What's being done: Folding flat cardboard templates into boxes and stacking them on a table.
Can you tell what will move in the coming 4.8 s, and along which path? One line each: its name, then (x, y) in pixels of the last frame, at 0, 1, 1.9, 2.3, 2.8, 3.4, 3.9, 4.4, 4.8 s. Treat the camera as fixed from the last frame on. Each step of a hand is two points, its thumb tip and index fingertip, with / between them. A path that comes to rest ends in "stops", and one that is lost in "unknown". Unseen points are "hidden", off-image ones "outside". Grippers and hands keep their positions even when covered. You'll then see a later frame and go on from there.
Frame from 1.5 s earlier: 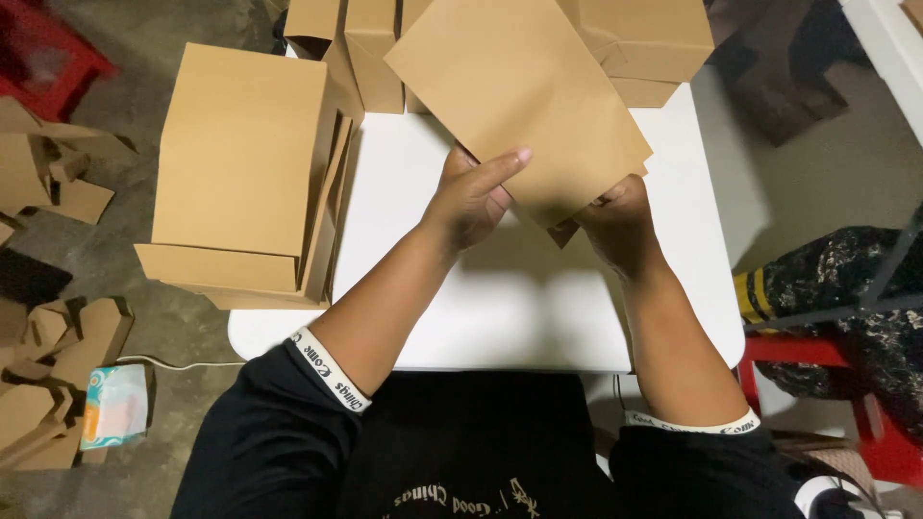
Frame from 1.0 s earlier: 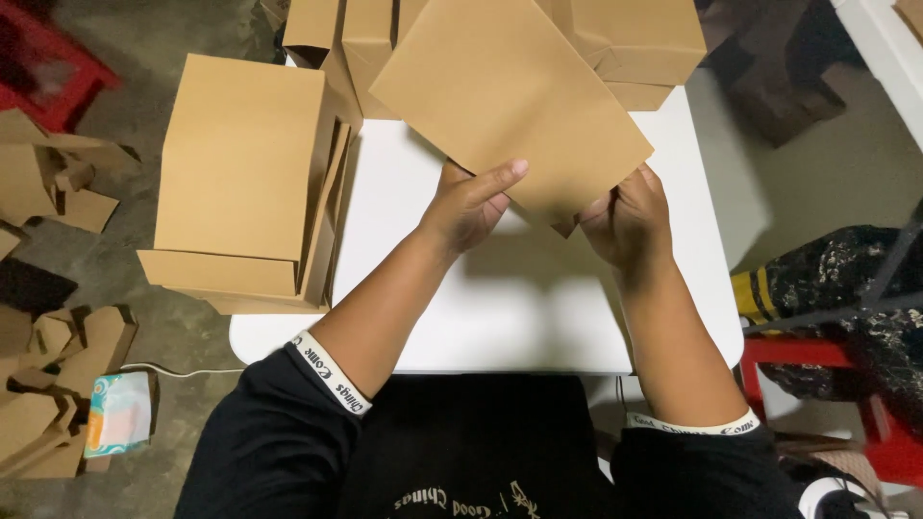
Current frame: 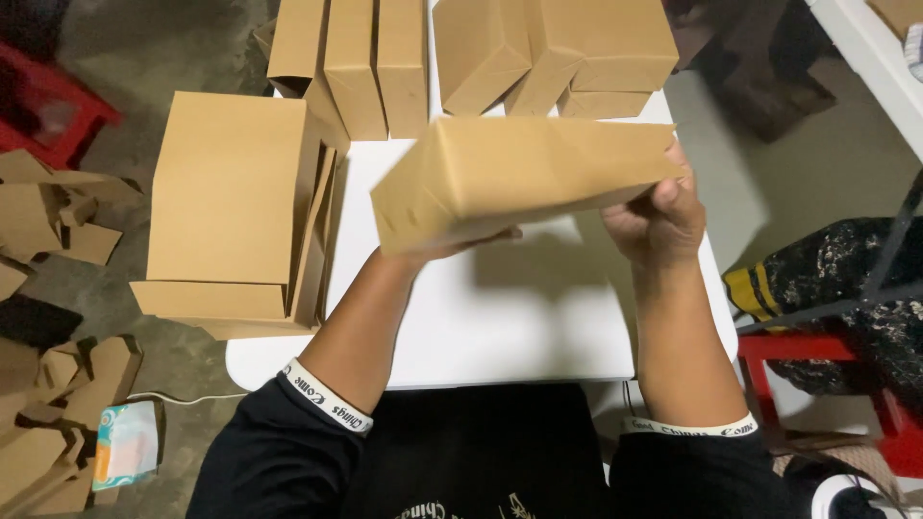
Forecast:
brown cardboard box with end flap: (519, 176) (517, 280) (530, 185) (514, 168) (531, 175) (535, 206) (509, 236) (509, 238) (511, 247)
left hand: (524, 210)/(513, 192) (529, 212)/(530, 229) (486, 158)/(488, 160) (463, 137)/(472, 124) (508, 172)/(499, 139) (516, 178)/(518, 173) (488, 152)/(497, 153) (484, 150)/(496, 155) (491, 160)/(500, 155)
right hand: (660, 182)/(641, 123) (542, 174)/(561, 158) (594, 171)/(592, 195) (573, 171)/(565, 179) (580, 155)/(574, 174) (579, 130)/(577, 146) (540, 165)/(539, 170) (548, 158)/(536, 167) (550, 166)/(542, 163)

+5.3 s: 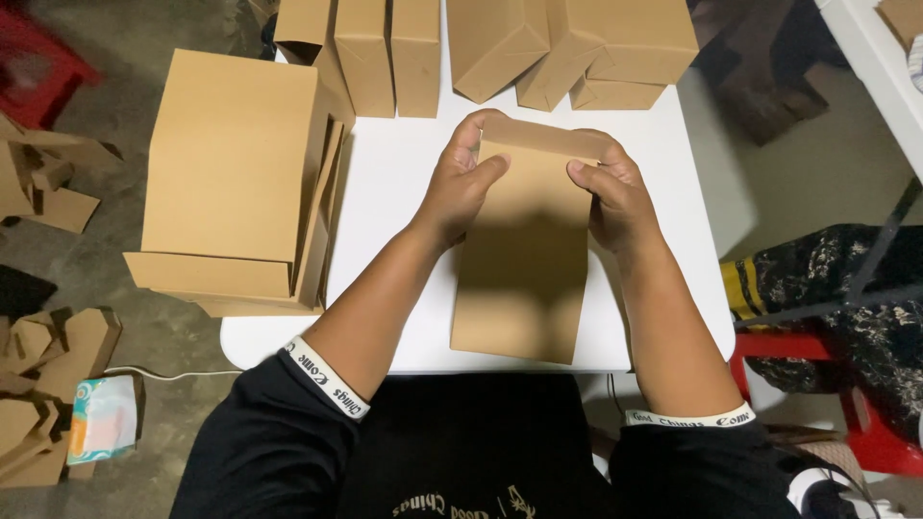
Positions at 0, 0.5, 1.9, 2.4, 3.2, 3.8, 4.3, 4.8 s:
brown cardboard box with end flap: (525, 242) (522, 261) (529, 257) (510, 271) (506, 305) (508, 282) (513, 274) (512, 275)
left hand: (501, 156)/(509, 119) (499, 169)/(503, 160) (511, 148)/(515, 155) (513, 157)/(514, 169) (534, 184)/(528, 205) (519, 161)/(520, 183) (526, 171)/(523, 183) (529, 175)/(535, 182)
right hand: (571, 164)/(568, 140) (598, 177)/(560, 161) (589, 148)/(551, 174) (573, 187)/(562, 200) (539, 207)/(537, 222) (538, 186)/(549, 212) (550, 175)/(563, 201) (566, 169)/(570, 204)

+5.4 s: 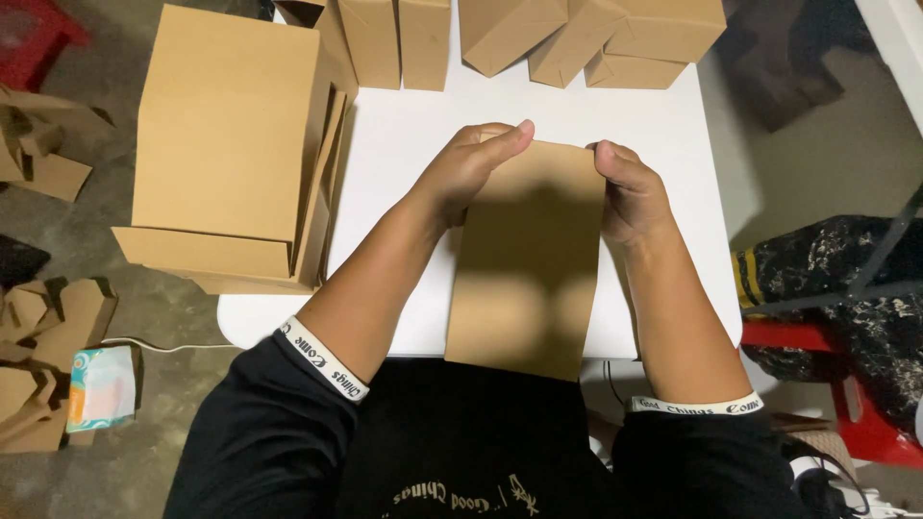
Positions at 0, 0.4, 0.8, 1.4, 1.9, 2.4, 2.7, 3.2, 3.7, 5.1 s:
brown cardboard box with end flap: (528, 259) (574, 151) (574, 91) (564, 91) (571, 96) (564, 52) (534, 59) (525, 62) (522, 60) (517, 61)
left hand: (530, 132)/(537, 160) (467, 69)/(539, 98) (408, 75)/(479, 45) (521, 116)/(444, 24) (515, 112)/(442, 7) (565, 191)/(553, 141) (573, 160)/(547, 159) (559, 161)/(541, 167) (567, 183)/(556, 188) (562, 173)/(547, 189)
right hand: (588, 147)/(587, 178) (692, 99)/(644, 77) (701, 94)/(683, 73) (656, 104)/(645, 95) (646, 116)/(637, 89) (584, 136)/(595, 107) (554, 153)/(562, 142) (606, 123)/(594, 144) (645, 122)/(613, 133) (609, 116)/(604, 126)

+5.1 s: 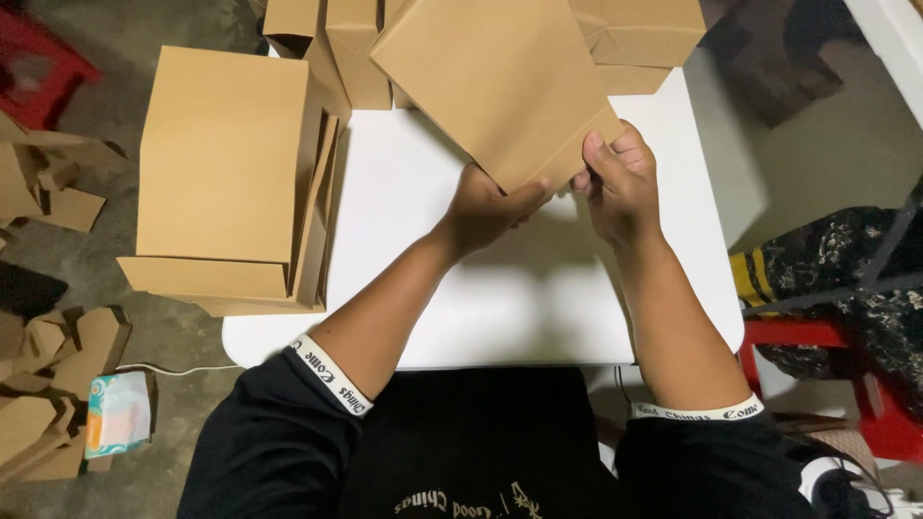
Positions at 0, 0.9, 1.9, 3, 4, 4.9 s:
brown cardboard box with end flap: (499, 79) (496, 81) (554, 275) (542, 242) (545, 221) (536, 229)
left hand: (549, 185)/(535, 201) (554, 183)/(540, 200) (513, 135)/(542, 181) (514, 149)/(517, 156) (532, 162)/(544, 149) (534, 191)/(551, 152)
right hand: (591, 127)/(589, 137) (621, 124)/(598, 142) (574, 164)/(574, 161) (575, 141)/(563, 159) (572, 156)/(588, 101) (604, 130)/(602, 118)

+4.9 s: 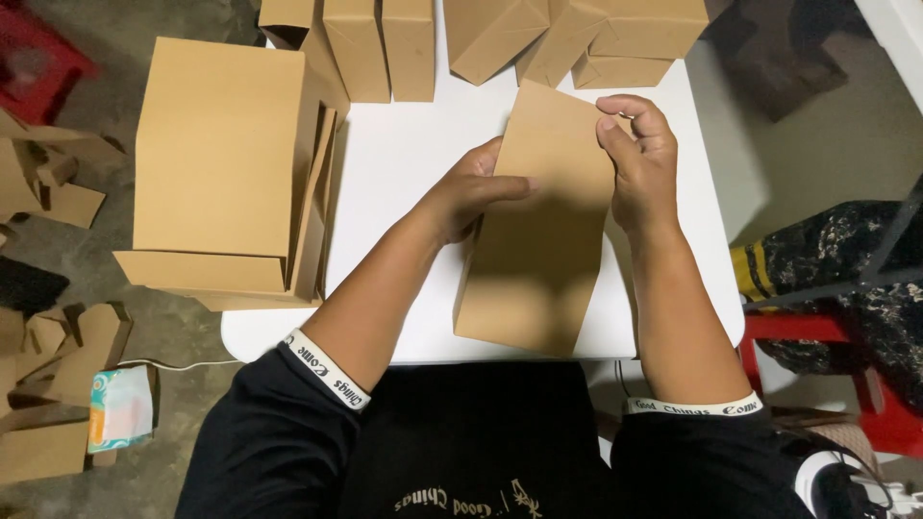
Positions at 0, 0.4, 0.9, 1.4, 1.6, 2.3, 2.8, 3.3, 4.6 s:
brown cardboard box with end flap: (537, 223) (536, 220) (528, 236) (529, 236) (527, 240) (534, 240) (530, 240) (516, 274) (516, 71)
left hand: (534, 185)/(551, 146) (527, 183)/(546, 141) (506, 142)/(523, 142) (530, 156)/(540, 147) (521, 130)/(536, 149) (524, 131)/(534, 141) (516, 129)/(530, 139) (529, 164)/(535, 184) (528, 159)/(520, 159)
right hand: (604, 123)/(603, 111) (590, 138)/(614, 79) (577, 158)/(577, 138) (567, 148)/(585, 128) (566, 149)/(585, 127) (598, 122)/(554, 165) (586, 126)/(553, 163) (553, 188)/(556, 199) (587, 129)/(601, 118)

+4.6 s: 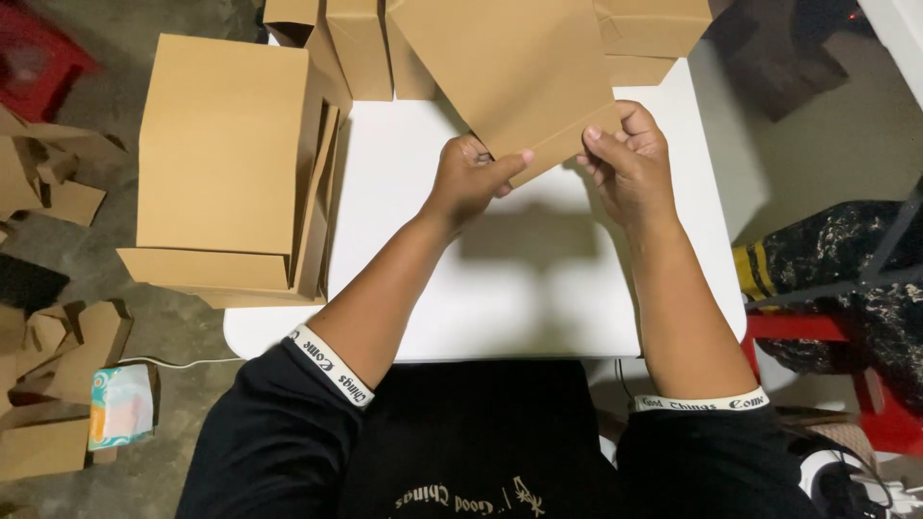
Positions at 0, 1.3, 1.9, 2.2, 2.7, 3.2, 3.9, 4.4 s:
brown cardboard box with end flap: (516, 69) (505, 79) (506, 71) (530, 68) (524, 69) (538, 76) (518, 281) (533, 222)
left hand: (528, 158)/(520, 157) (536, 160)/(512, 133) (536, 149)/(516, 133) (520, 151)/(518, 138) (514, 152)/(511, 142) (549, 194)/(544, 168) (539, 176)/(539, 202) (511, 135)/(517, 145)
right hand: (588, 128)/(601, 117) (569, 135)/(564, 140) (577, 131)/(568, 131) (595, 121)/(586, 121) (597, 125)/(591, 129) (608, 127)/(600, 108) (541, 187)/(538, 176) (578, 126)/(564, 148)

